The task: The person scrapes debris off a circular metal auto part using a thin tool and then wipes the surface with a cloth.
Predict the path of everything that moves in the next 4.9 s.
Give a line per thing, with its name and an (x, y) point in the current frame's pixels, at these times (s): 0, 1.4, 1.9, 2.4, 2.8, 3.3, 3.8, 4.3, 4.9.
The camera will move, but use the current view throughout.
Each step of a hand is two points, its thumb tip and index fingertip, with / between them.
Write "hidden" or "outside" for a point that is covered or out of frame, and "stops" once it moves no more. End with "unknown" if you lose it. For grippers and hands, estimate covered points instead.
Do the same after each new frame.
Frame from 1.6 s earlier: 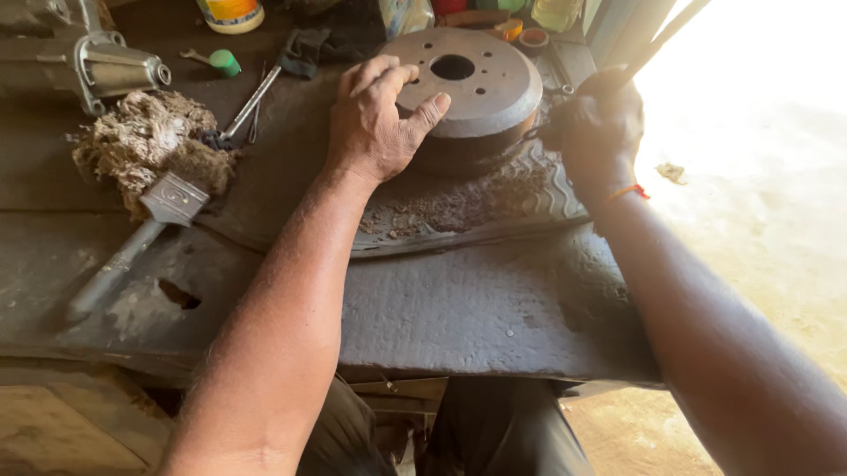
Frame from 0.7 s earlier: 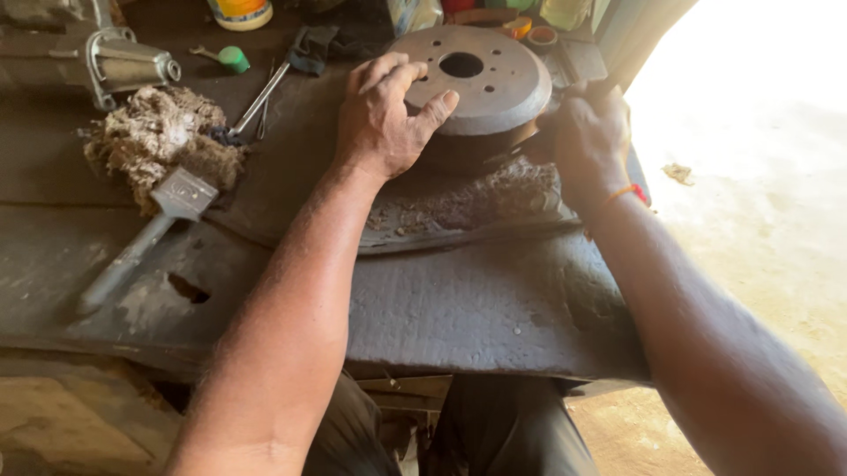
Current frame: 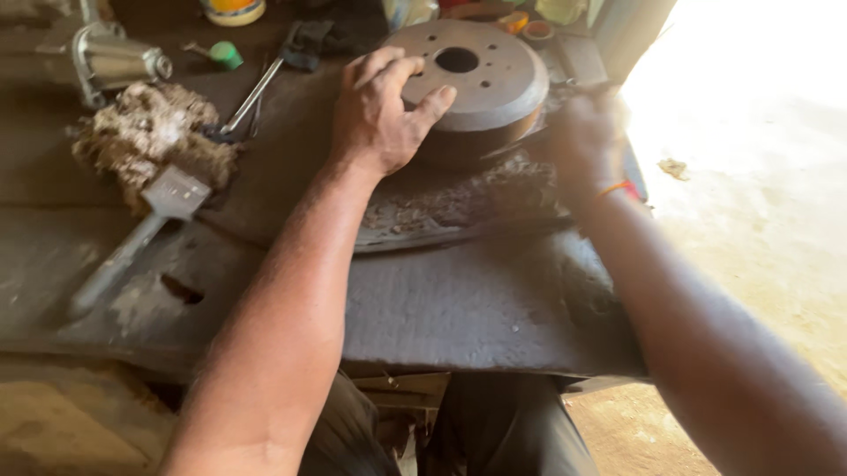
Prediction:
long flat metal blade: (625, 56) (613, 51) (727, 43) (721, 33) (740, 63) (736, 100) (722, 79) (728, 107) (730, 121)
right hand: (576, 98)/(569, 90) (557, 96)/(558, 86) (632, 58)/(624, 45) (598, 71)/(589, 55) (613, 69)/(621, 74) (609, 67)/(587, 79) (587, 99)/(567, 103) (584, 88)/(574, 83) (574, 108)/(563, 100)

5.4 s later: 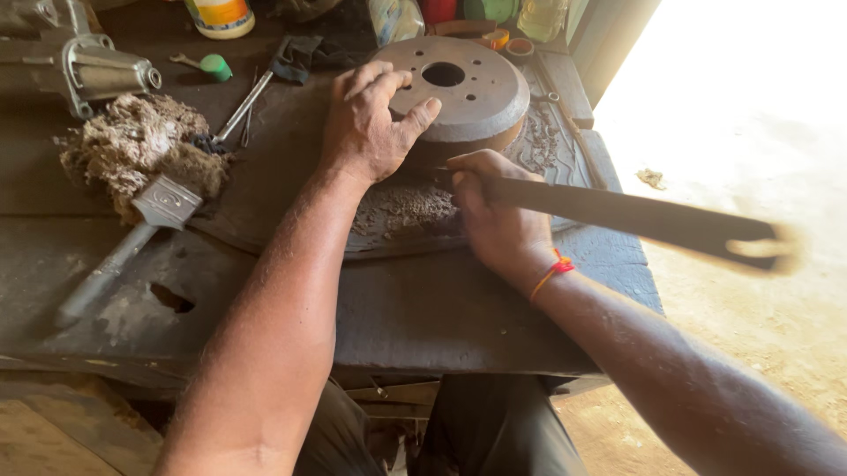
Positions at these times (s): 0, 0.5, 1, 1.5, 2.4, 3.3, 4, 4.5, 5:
round metal brake drum: (450, 103) (452, 101) (444, 101) (438, 101) (428, 105) (428, 108) (426, 105) (422, 106) (420, 108)
long flat metal blade: (619, 212) (684, 154) (683, 146) (672, 145) (685, 138) (666, 145) (669, 146) (666, 117) (665, 147)
left hand: (437, 110)/(405, 79) (437, 108)/(405, 79) (431, 108)/(400, 80) (443, 136)/(402, 77) (492, 140)/(435, 77) (411, 81)/(377, 74) (403, 85)/(376, 86) (402, 90)/(376, 94) (397, 91)/(376, 96)
right hand: (468, 175)/(464, 168) (547, 124)/(538, 120) (548, 122)/(541, 118) (558, 117)/(547, 111) (544, 105)/(538, 100) (526, 140)/(514, 139) (538, 110)/(527, 103) (530, 108)/(523, 108) (524, 113)/(520, 105)

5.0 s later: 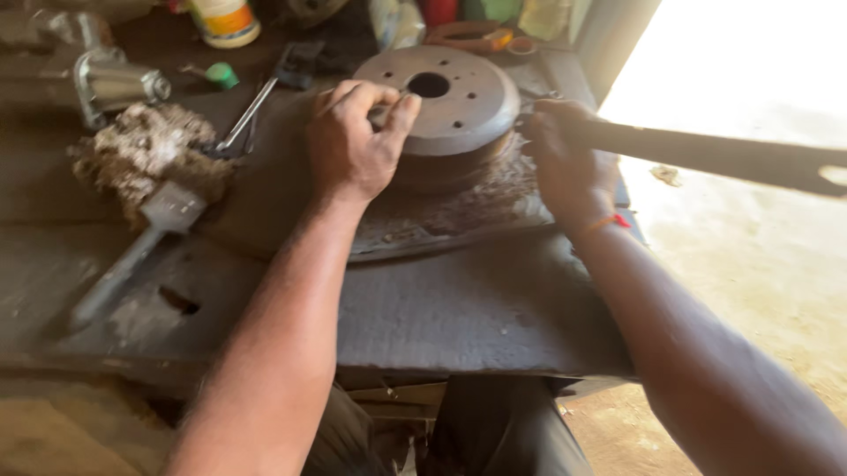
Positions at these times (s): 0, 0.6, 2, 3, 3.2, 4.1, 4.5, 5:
long flat metal blade: (688, 152) (687, 153) (668, 113) (644, 89) (640, 94) (665, 114) (672, 115) (658, 110)
right hand: (542, 117)/(538, 109) (533, 133)/(531, 119) (558, 102)/(547, 127) (581, 109)/(591, 96) (590, 104)/(591, 96) (574, 113)/(568, 117) (567, 118)/(565, 118) (557, 114)/(557, 116)

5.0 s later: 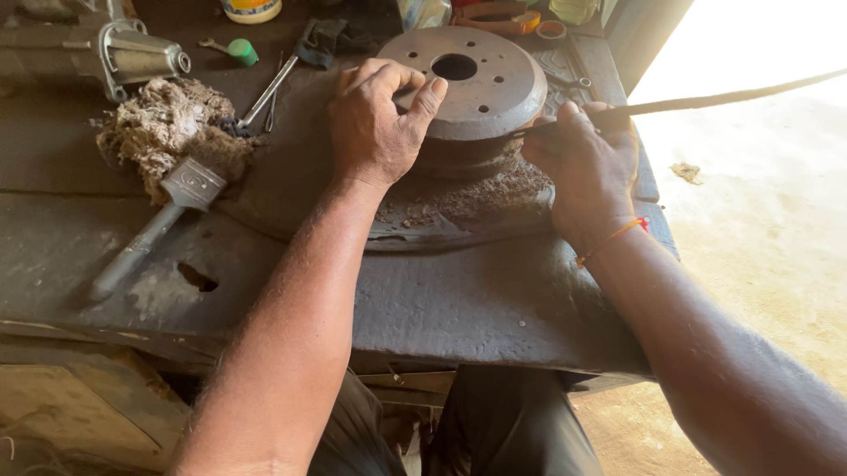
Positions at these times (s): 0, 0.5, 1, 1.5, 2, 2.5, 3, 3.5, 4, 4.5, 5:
long flat metal blade: (682, 103) (635, 101) (679, 104) (677, 77) (679, 82) (654, 94) (645, 96) (640, 93) (610, 96) (619, 86) (583, 96)
right hand: (576, 105)/(574, 107) (571, 106)/(578, 105) (576, 100)/(574, 103) (556, 100)/(570, 97) (562, 99)/(569, 98) (574, 98)/(573, 101) (573, 107)/(575, 102) (571, 99)/(576, 94) (550, 109)/(564, 104) (544, 114)/(558, 104) (528, 115)/(547, 110)

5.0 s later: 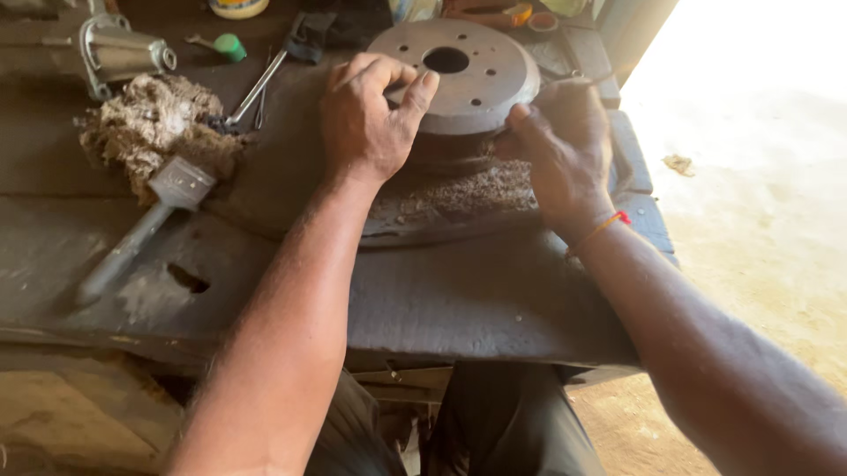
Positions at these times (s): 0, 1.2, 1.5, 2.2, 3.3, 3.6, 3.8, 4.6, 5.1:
long flat metal blade: (582, 86) (592, 53) (607, 75) (598, 80) (614, 78) (713, 87) (706, 95) (699, 100) (688, 114)
right hand: (525, 106)/(545, 101) (545, 92)/(564, 88) (575, 82)/(587, 80) (561, 96)/(573, 88) (570, 92)/(582, 86) (571, 96)/(584, 82) (563, 105)/(574, 93) (564, 111)/(568, 105) (543, 129)/(552, 122)

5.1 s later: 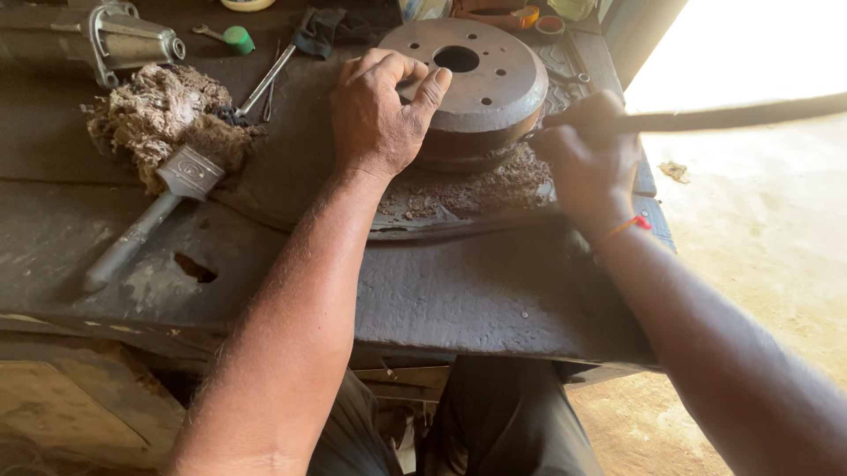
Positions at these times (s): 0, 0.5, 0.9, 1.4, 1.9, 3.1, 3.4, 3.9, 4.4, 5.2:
long flat metal blade: (695, 120) (704, 110) (684, 92) (717, 128) (712, 123) (697, 122) (711, 167) (692, 156) (676, 143) (713, 120)
right hand: (551, 132)/(560, 125) (567, 113)/(574, 97) (582, 118)/(577, 115) (577, 94)/(587, 99) (575, 110)/(566, 95) (559, 118)/(540, 118) (574, 119)/(573, 93) (559, 138)/(541, 134) (551, 139)/(531, 138) (580, 125)/(563, 118)

